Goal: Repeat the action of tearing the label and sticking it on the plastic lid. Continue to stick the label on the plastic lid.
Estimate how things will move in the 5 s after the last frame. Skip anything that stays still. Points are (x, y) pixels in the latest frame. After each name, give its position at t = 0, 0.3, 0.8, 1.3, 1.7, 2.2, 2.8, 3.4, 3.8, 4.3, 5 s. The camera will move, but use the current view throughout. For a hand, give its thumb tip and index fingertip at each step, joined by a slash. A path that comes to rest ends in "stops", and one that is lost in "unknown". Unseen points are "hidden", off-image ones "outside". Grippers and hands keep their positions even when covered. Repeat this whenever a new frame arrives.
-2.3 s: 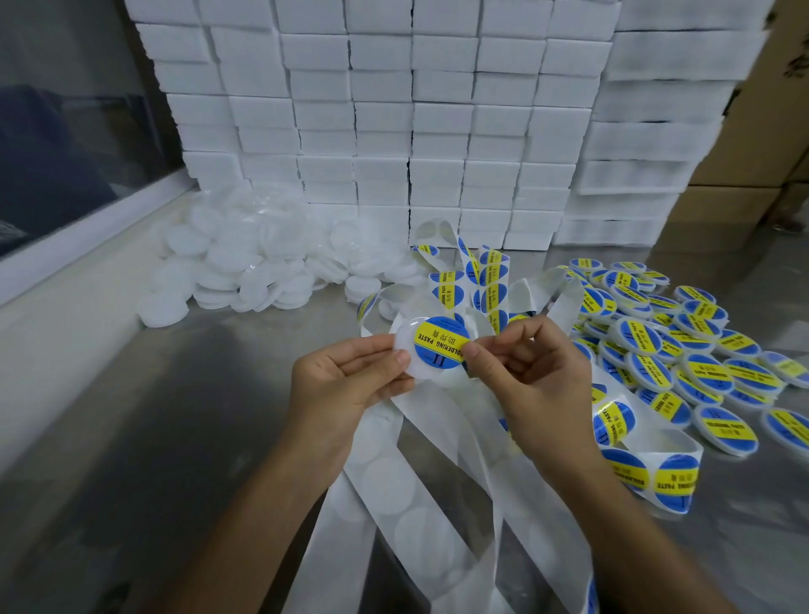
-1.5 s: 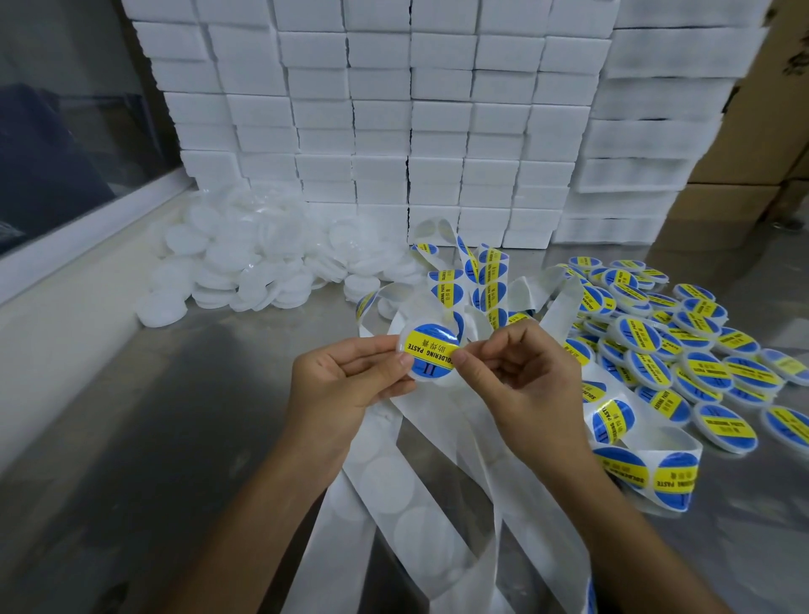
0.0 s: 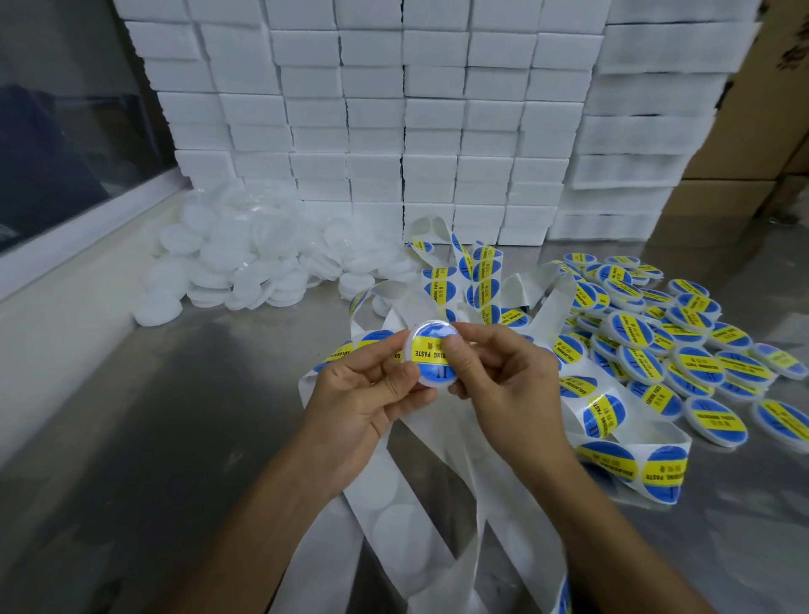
round white plastic lid: (434, 353) (438, 366) (443, 373) (426, 369) (417, 367) (416, 362) (600, 337) (621, 347) (636, 372) stops
round blue and yellow label: (435, 353) (439, 366) (443, 373) (426, 369) (417, 367) (417, 362) (600, 337) (621, 347) (636, 372) stops
long backing strip of labels: (348, 354) (348, 354) (348, 354) (348, 354) (348, 354) (348, 354) (382, 353) (372, 372) (384, 359) (381, 340) (391, 319)
left hand: (413, 371)/(424, 334) (422, 376)/(430, 339) (417, 375)/(435, 344) (415, 362)/(413, 344) (400, 354)/(397, 343) (400, 350)/(401, 345) (358, 331)/(366, 340) (339, 362)/(348, 345) (372, 338)/(370, 344) (357, 336)/(365, 328) (344, 347)/(346, 339)
right hand: (445, 342)/(443, 330) (448, 347)/(448, 353) (456, 335)/(470, 371) (433, 358)/(436, 342) (421, 369)/(424, 342) (406, 387)/(419, 342) (566, 323)/(577, 324) (591, 326)/(596, 318) (448, 364)/(451, 351) (426, 417)/(434, 375) (462, 365)/(449, 353)

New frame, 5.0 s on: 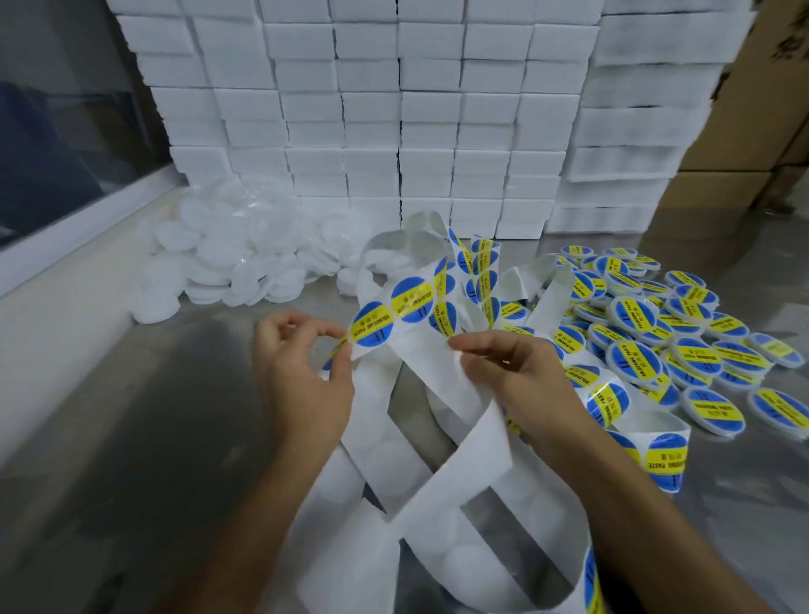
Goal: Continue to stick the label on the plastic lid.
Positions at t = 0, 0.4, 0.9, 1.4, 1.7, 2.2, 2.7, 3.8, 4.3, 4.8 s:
round blue and yellow label: hidden hidden hidden (422, 334) (419, 346) (441, 348) (483, 312) (491, 301) (495, 303) (496, 295)
long backing strip of labels: (389, 313) (388, 312) (399, 340) (401, 349) (405, 364) (408, 367) (364, 332) (386, 361) stops
left hand: (344, 341)/(346, 333) (422, 346)/(432, 340) (403, 357)/(406, 335) (415, 357)/(427, 338) (422, 366)/(434, 357) (421, 373)/(440, 358) (363, 331)/(366, 337) (335, 287)/(331, 273) (388, 316)/(397, 308) (355, 307)/(357, 309)
right hand: (461, 357)/(448, 345) (448, 359)/(435, 348) (426, 367)/(418, 348) (438, 359)/(439, 335) (437, 359)/(432, 355) (456, 352)/(453, 360) (501, 315)/(494, 321) (505, 316)/(519, 292) (509, 309)/(520, 298) (508, 307)/(515, 300)

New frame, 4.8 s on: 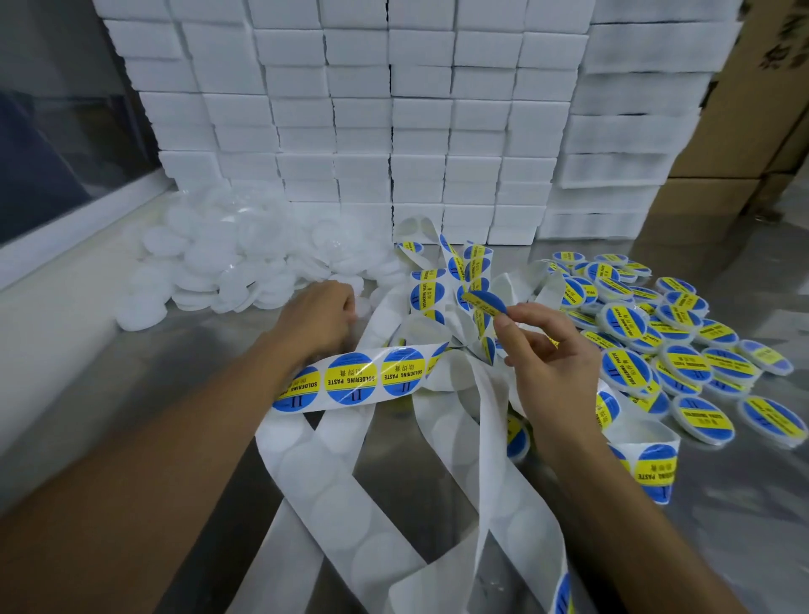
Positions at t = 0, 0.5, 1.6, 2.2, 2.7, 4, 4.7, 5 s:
round white plastic lid: (355, 308) (402, 294) (410, 340) (415, 343) (418, 345) (428, 355) (436, 379) (431, 378)
round blue and yellow label: (484, 303) (486, 268) (430, 331) (420, 343) (422, 347) (431, 355) (437, 379) (431, 378)
left hand: (345, 313)/(347, 316) (366, 278)/(374, 286) (394, 354)/(388, 341) (401, 356)/(392, 341) (409, 357)/(394, 343) (442, 376)/(438, 330) (435, 388)/(438, 357) (418, 377)/(423, 357)
right hand: (496, 315)/(502, 308) (471, 323)/(499, 280) (456, 335)/(455, 330) (445, 342)/(447, 336) (442, 348)/(443, 341) (456, 338)/(445, 345) (428, 363)/(437, 341) (449, 349)/(434, 349)

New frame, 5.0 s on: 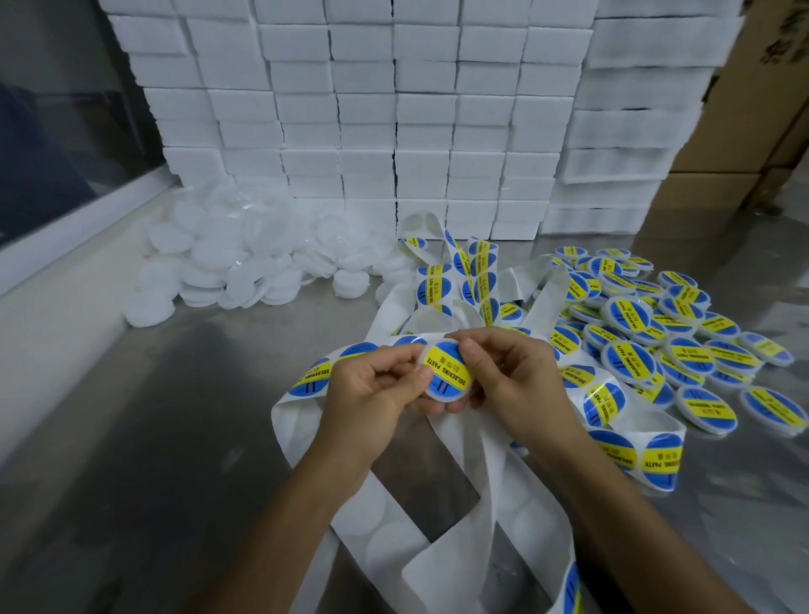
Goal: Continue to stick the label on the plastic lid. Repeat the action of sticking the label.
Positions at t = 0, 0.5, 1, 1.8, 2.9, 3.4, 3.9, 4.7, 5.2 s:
round white plastic lid: (445, 370) (446, 373) (435, 361) (618, 346) stops
round blue and yellow label: (445, 370) (446, 373) (436, 361) (618, 346) stops
round blue and yellow label: hidden hidden hidden hidden hidden (416, 367) (423, 336) (460, 338) (507, 307)
long backing strip of labels: (348, 358) (348, 358) (348, 358) (388, 355) (417, 331) (415, 389) (430, 370) (440, 368) (433, 360)
left hand: (429, 370)/(434, 350) (419, 365)/(427, 348) (415, 355)/(417, 345) (394, 364)/(394, 332) (418, 356)/(410, 343) (415, 350)/(418, 345) (420, 355)/(426, 346) (435, 363)/(446, 362) (433, 354)/(419, 364)
right hand: (460, 342)/(445, 342) (455, 340)/(451, 353) (419, 392)/(438, 328) (596, 331)/(615, 332) (484, 343)/(468, 338) (429, 379)/(424, 368) (440, 358)/(436, 343) (478, 335)/(482, 342) (534, 305)/(533, 306)

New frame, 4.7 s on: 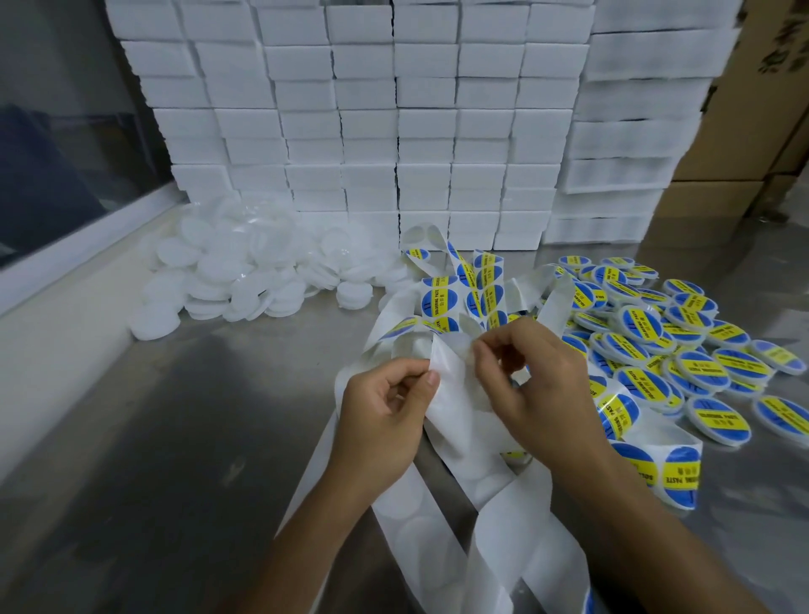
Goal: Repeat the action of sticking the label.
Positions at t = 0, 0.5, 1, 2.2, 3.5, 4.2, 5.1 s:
round white plastic lid: (354, 294) (354, 294) (354, 294) (351, 287) (408, 352) (412, 356) (414, 357)
round blue and yellow label: (463, 347) (509, 316) (483, 308) (488, 305) (468, 301) (422, 356) (424, 359)
long backing strip of labels: (442, 377) (435, 371) (393, 347) stops
left hand: (437, 372)/(448, 371) (435, 363)/(421, 373) (337, 301)/(341, 286) (367, 297)/(337, 273) (393, 371)/(393, 354) (397, 372)/(399, 352) (405, 373)/(398, 349)
right hand: (480, 344)/(484, 351) (537, 314)/(535, 314) (500, 333)/(497, 326) (492, 333)/(496, 301) (476, 330)/(481, 316) (444, 362)/(442, 353) (437, 366)/(439, 361)

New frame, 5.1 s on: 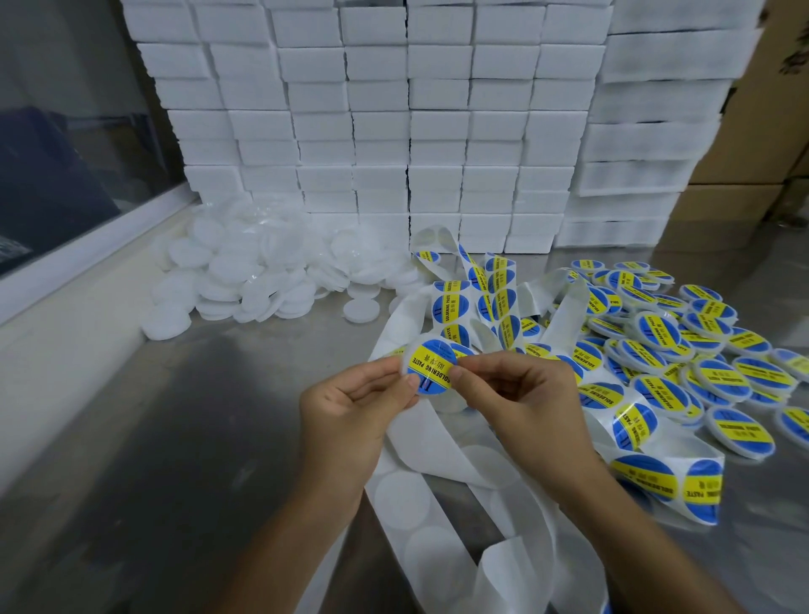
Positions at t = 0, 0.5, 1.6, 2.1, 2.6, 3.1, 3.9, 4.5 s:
round white plastic lid: (431, 365) (438, 367) (448, 369) (454, 372) (461, 388) (427, 384) (435, 389) (431, 374)
round blue and yellow label: (437, 366) (442, 370) (449, 369) (455, 372) (463, 388) (427, 384) (435, 389) (433, 374)
left hand: (418, 380)/(411, 355) (426, 387)/(420, 357) (427, 383)/(442, 350) (437, 386)/(452, 353) (448, 393)/(456, 364) (423, 385)/(426, 356) (413, 393)/(432, 362) (417, 378)/(419, 345)
right hand: (451, 373)/(453, 368) (457, 370)/(458, 365) (469, 352)/(468, 346) (466, 353)/(470, 354) (465, 356)/(483, 382) (427, 395)/(452, 378) (455, 367)/(445, 360) (427, 409)/(441, 354)

